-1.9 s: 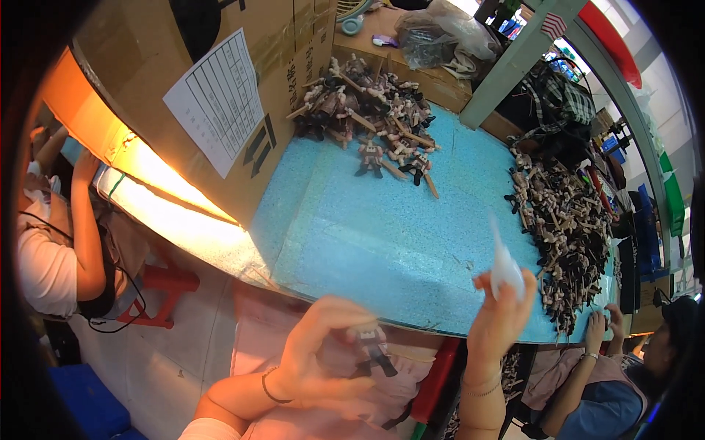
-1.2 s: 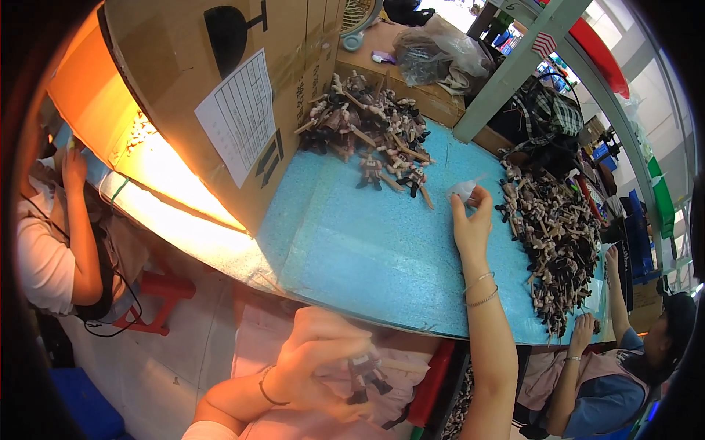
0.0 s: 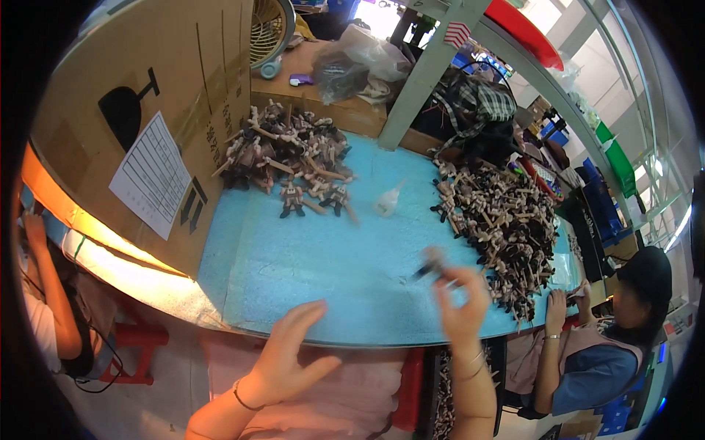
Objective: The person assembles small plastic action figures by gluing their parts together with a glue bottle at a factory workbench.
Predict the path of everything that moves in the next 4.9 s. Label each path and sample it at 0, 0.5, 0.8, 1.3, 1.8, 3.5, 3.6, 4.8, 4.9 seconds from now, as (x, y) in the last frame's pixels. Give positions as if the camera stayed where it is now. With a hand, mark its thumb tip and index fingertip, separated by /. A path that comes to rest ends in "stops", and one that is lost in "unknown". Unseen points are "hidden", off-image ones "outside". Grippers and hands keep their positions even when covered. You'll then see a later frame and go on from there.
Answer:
white glue bottle with long nozzle: (388, 202) (388, 202) (400, 202) (438, 319) (451, 428) (446, 429) (447, 430) (444, 423) (443, 424)
brown action figure with sword: (292, 199) (292, 199) (285, 189) (280, 313) (295, 354) (293, 353) (293, 353) (283, 351) (283, 351)
left hand: (338, 364)/(325, 307) (310, 233)/(298, 214) (294, 205)/(288, 194) (285, 311)/(269, 297) (304, 345)/(276, 344) (298, 346)/(273, 346) (299, 346)/(273, 346) (297, 352)/(265, 337) (297, 353)/(264, 337)
right hand: (444, 283)/(456, 271) (429, 228)/(444, 212) (384, 210)/(400, 197) (430, 315)/(437, 296) outside/(465, 394) (426, 420)/(461, 399) (427, 419)/(460, 400) outside/(456, 393) outside/(455, 390)

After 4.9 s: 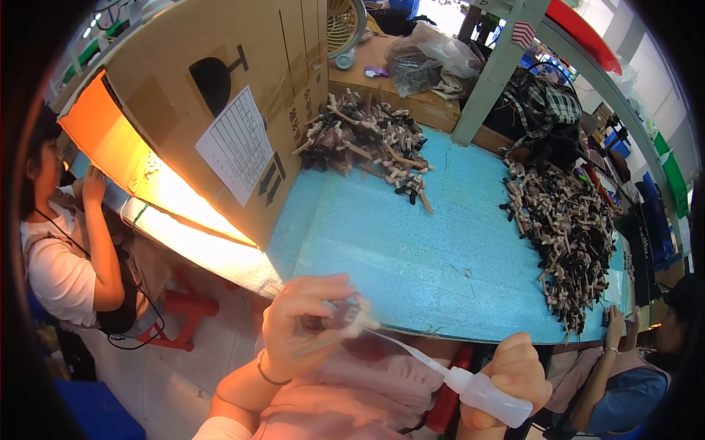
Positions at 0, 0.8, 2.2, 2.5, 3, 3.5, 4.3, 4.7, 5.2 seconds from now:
white glue bottle with long nozzle: (492, 399) (502, 387) (473, 185) hidden hidden hidden (474, 184) stops
brown action figure with sword: (349, 315) (349, 316) (246, 300) (221, 293) (167, 311) (202, 308) (376, 322) (379, 323) (377, 329)
left hand: (354, 327)/(326, 308) (357, 336)/(327, 309) (252, 313)/(243, 296) (226, 304)/(219, 288) (171, 320)/(156, 307) (211, 323)/(192, 303) (369, 338)/(373, 309) (374, 339)/(370, 317) (374, 349)/(373, 321)
right hand: (458, 431)/(502, 378) (480, 415)/(512, 367) (468, 186)/(479, 189) (477, 182)/(496, 173) (237, 224)/(241, 214) (245, 219)/(248, 215) (399, 316)/(402, 299) (406, 325)/(403, 307) (403, 320)/(402, 310)

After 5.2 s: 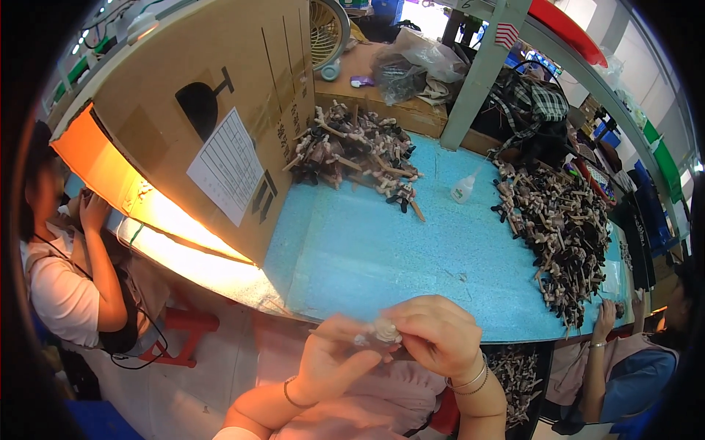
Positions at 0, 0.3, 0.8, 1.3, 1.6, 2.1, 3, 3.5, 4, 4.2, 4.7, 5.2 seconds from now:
brown action figure with sword: (374, 339) (373, 343) (370, 325) (366, 310) (414, 312) (417, 338) (420, 313) (432, 309) hidden hidden hidden hidden
brown action figure with sword: (405, 195) (405, 195) (405, 195) (405, 195) (405, 195) (405, 195) (405, 195) (405, 195) (404, 196) (391, 229) (358, 278) (349, 274)
small beige figure head: (384, 329) (384, 336) (378, 312) (373, 294) (413, 293) (415, 320) (417, 296) (436, 294) hidden hidden hidden hidden
left hand: (373, 358)/(370, 331) (371, 359)/(363, 338) (369, 331)/(356, 314) (370, 322)/(359, 306) (392, 342)/(384, 307) (392, 335)/(406, 309) (412, 349)/(394, 284) (423, 341)/(417, 286) (398, 214)/(402, 195) (382, 236)/(391, 219) (352, 292)/(358, 269) (336, 283)/(351, 264)
right hand: (399, 328)/(397, 320) (403, 341)/(400, 326) (390, 334)/(391, 323) (382, 332)/(381, 300) (392, 341)/(419, 292) (398, 378)/(418, 307) (412, 336)/(410, 281) (430, 328)/(439, 280) (557, 228)/(578, 215) (547, 222)/(567, 207) (560, 202)/(565, 191) (455, 194)/(462, 191)

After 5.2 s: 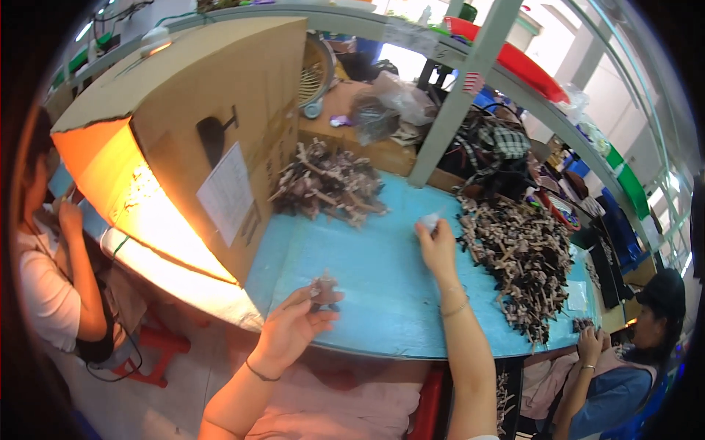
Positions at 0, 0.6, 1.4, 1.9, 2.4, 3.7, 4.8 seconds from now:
white glue bottle with long nozzle: (428, 223) (483, 328) (463, 391) (458, 387) (459, 390) (456, 387) (463, 374)
brown action figure with sword: (324, 295) (343, 324) (345, 341) (347, 337) (344, 334) hidden (333, 331)
left hand: (312, 303)/(325, 287) (343, 336)/(330, 324) (336, 349)/(322, 344) (331, 343)/(323, 341) (329, 341)/(322, 338) unknown
right hand: (418, 227)/(425, 225) (485, 345)/(484, 315) (439, 422)/(471, 378) (428, 421)/(461, 376) (426, 423)/(460, 378) (431, 418)/(464, 377) (443, 405)/(471, 363)

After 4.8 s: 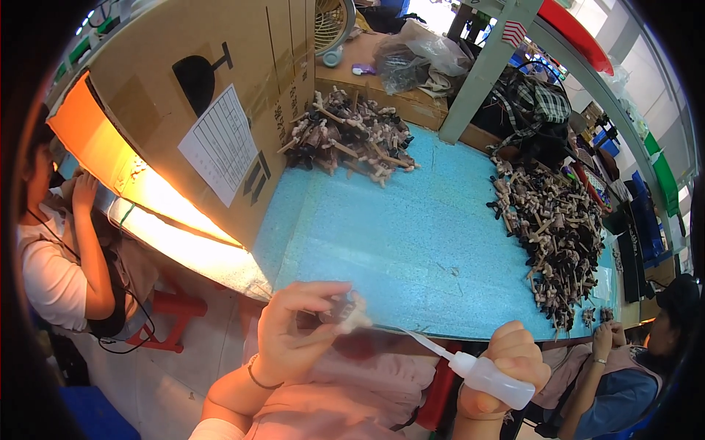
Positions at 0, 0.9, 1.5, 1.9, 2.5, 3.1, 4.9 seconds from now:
white glue bottle with long nozzle: (496, 383) (486, 389) (478, 394) (490, 378) (463, 177) hidden hidden
brown action figure with sword: (346, 311) (346, 316) (343, 315) (342, 314) (305, 318) (205, 350) (287, 322)
right hand: (466, 413)/(503, 361) (462, 417)/(501, 364) (452, 416)/(495, 367) (474, 402)/(500, 353) (453, 178)/(459, 175) (215, 264)/(206, 249) (402, 256)/(406, 250)

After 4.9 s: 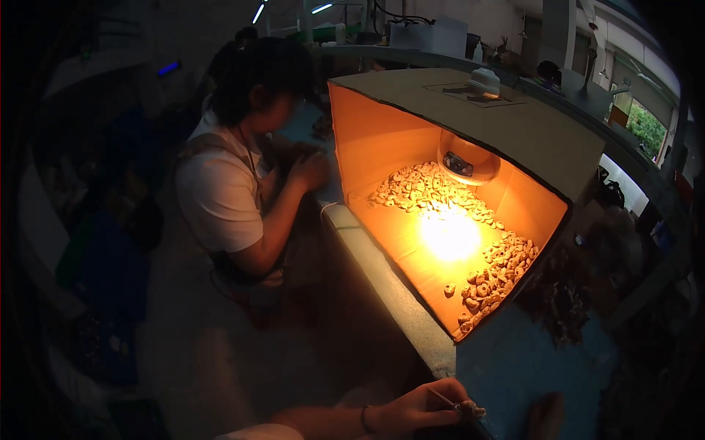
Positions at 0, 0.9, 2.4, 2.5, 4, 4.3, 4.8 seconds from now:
brown action figure with sword: (468, 410) (481, 407) (508, 438) (507, 438) (503, 436) (504, 428) (507, 423)
small beige figure head: hidden hidden (531, 433) (529, 433) (517, 430) (517, 423) (517, 415)
left hand: (453, 416)/(465, 404) (468, 414)/(476, 403) outside/(510, 431) outside/(509, 432) outside/(501, 430) (489, 439)/(501, 425) (492, 426)/(501, 416)
right hand: (539, 402)/(542, 399) (538, 412)/(544, 407) (529, 437)/(544, 429) (528, 438)/(543, 429) (516, 438)/(529, 429) (515, 437)/(527, 427) (520, 430)/(532, 423)

